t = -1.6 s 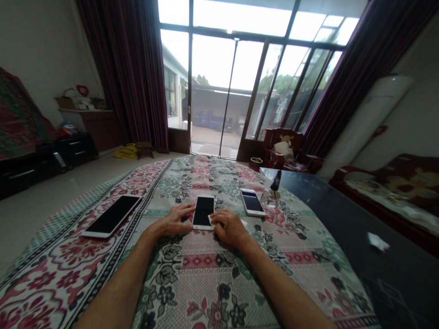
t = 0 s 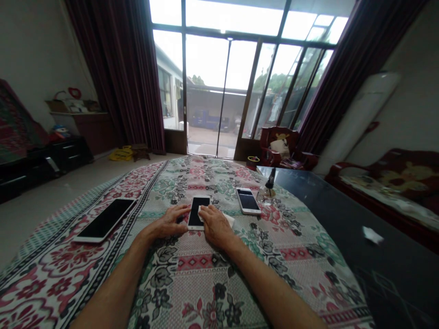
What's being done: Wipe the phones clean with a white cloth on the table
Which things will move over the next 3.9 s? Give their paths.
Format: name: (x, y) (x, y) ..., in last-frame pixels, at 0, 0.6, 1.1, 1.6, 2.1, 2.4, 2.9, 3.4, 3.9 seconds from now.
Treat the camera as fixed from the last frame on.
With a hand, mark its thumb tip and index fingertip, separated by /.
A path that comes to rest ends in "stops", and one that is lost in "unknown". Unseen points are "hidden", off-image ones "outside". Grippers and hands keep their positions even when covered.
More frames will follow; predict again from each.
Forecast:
white cloth: (219, 218) (216, 217) (214, 203) (216, 210) (218, 222) (217, 218) (215, 202) (215, 212) (215, 221)
right hand: (205, 221)/(197, 215) (201, 219)/(192, 217) (202, 202)/(195, 202) (199, 212)/(193, 210) (199, 230)/(189, 224) (197, 222)/(191, 218) (196, 201)/(193, 202) (194, 220)/(187, 214) (194, 232)/(186, 229)

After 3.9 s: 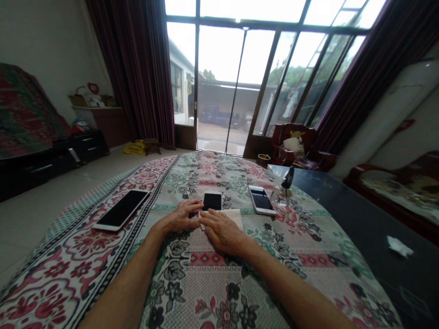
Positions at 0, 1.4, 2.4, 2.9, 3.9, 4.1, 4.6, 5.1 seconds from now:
white cloth: (228, 218) (227, 219) (231, 220) (239, 218) (237, 220) (236, 219) (232, 205) (231, 200)
right hand: (206, 228)/(198, 225) (205, 229)/(197, 222) (209, 226)/(202, 220) (218, 219)/(213, 221) (213, 223)/(207, 219) (213, 220)/(206, 218) (213, 200)/(209, 202) (213, 194)/(209, 195)

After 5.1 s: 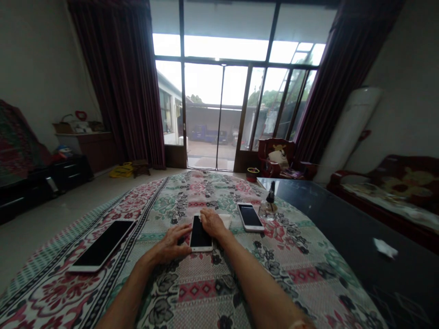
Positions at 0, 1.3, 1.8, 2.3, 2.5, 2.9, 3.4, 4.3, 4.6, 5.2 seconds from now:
white cloth: (220, 220) (227, 247) (222, 233) (220, 224) (221, 225) (222, 227) (222, 226) (219, 222) (213, 218) (215, 220)
right hand: (202, 216)/(199, 217) (202, 250)/(196, 239) (201, 232)/(197, 226) (201, 218)/(198, 217) (200, 220)/(198, 217) (202, 222)/(198, 219) (205, 219)/(199, 220) (199, 219)/(198, 226) (192, 220)/(192, 227) (193, 220)/(193, 226)

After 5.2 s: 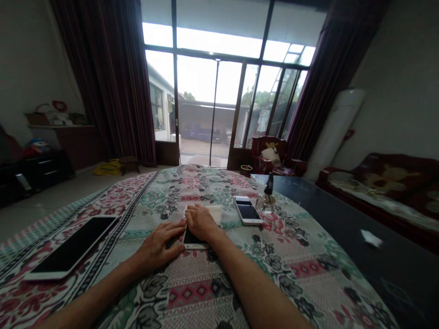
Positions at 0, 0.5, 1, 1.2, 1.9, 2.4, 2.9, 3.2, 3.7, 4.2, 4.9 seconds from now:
white cloth: (210, 214) (211, 215) (212, 212) (213, 212) (220, 215) (220, 227) (218, 213) (216, 210) (216, 211) (219, 219) (217, 215)
left hand: (183, 245)/(188, 226) (183, 246)/(188, 239) (188, 243)/(190, 245) (189, 243)/(189, 247) stops
right hand: (186, 214)/(186, 221) (189, 213)/(187, 221) (191, 212)/(185, 214) (191, 212)/(187, 216) (198, 212)/(197, 218) (195, 231)/(192, 238) (197, 213)/(193, 215) (198, 207)/(193, 211) (197, 209)/(192, 210) (196, 221)/(197, 229) (191, 216)/(190, 221)

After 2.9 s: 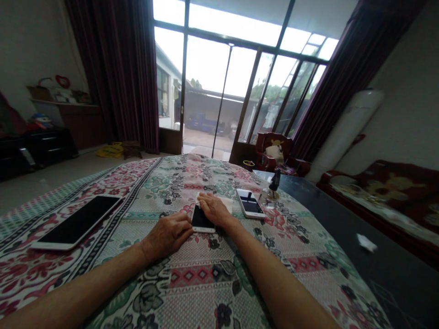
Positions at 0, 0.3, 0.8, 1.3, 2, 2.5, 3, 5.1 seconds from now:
white cloth: (221, 204) (219, 201) (219, 201) (222, 209) (221, 205) (220, 201) (221, 208) (221, 214)
right hand: (201, 201)/(196, 203) (201, 195)/(196, 199) (200, 197)/(195, 198) (199, 209)/(200, 217) (195, 204)/(192, 209) (193, 200)/(192, 205) (193, 218)/(187, 219) (200, 217)/(201, 226)

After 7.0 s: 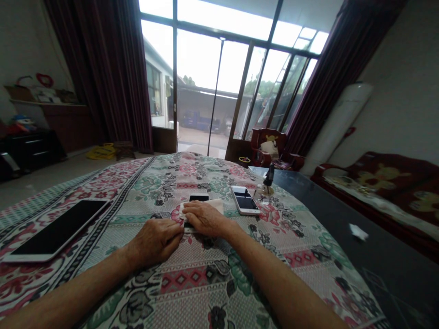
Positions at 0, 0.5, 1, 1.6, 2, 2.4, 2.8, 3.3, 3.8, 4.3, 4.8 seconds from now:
white cloth: (209, 207) (209, 199) (210, 199) (213, 205) (215, 212) (215, 217) (217, 223) (213, 222) (209, 204) (209, 200) (211, 211)
left hand: (179, 234)/(178, 239) (180, 233)/(179, 239) (184, 232)/(179, 236) (184, 229)/(179, 233) (183, 229)/(180, 231) stops
right hand: (186, 215)/(184, 222) (187, 201)/(183, 202) (196, 196)/(191, 196) (196, 205)/(193, 200) (196, 213)/(192, 206) (197, 219)/(192, 210) (197, 229)/(191, 219) (191, 227)/(184, 220) (195, 204)/(188, 201) (194, 199)/(188, 195) (193, 214)/(186, 208)

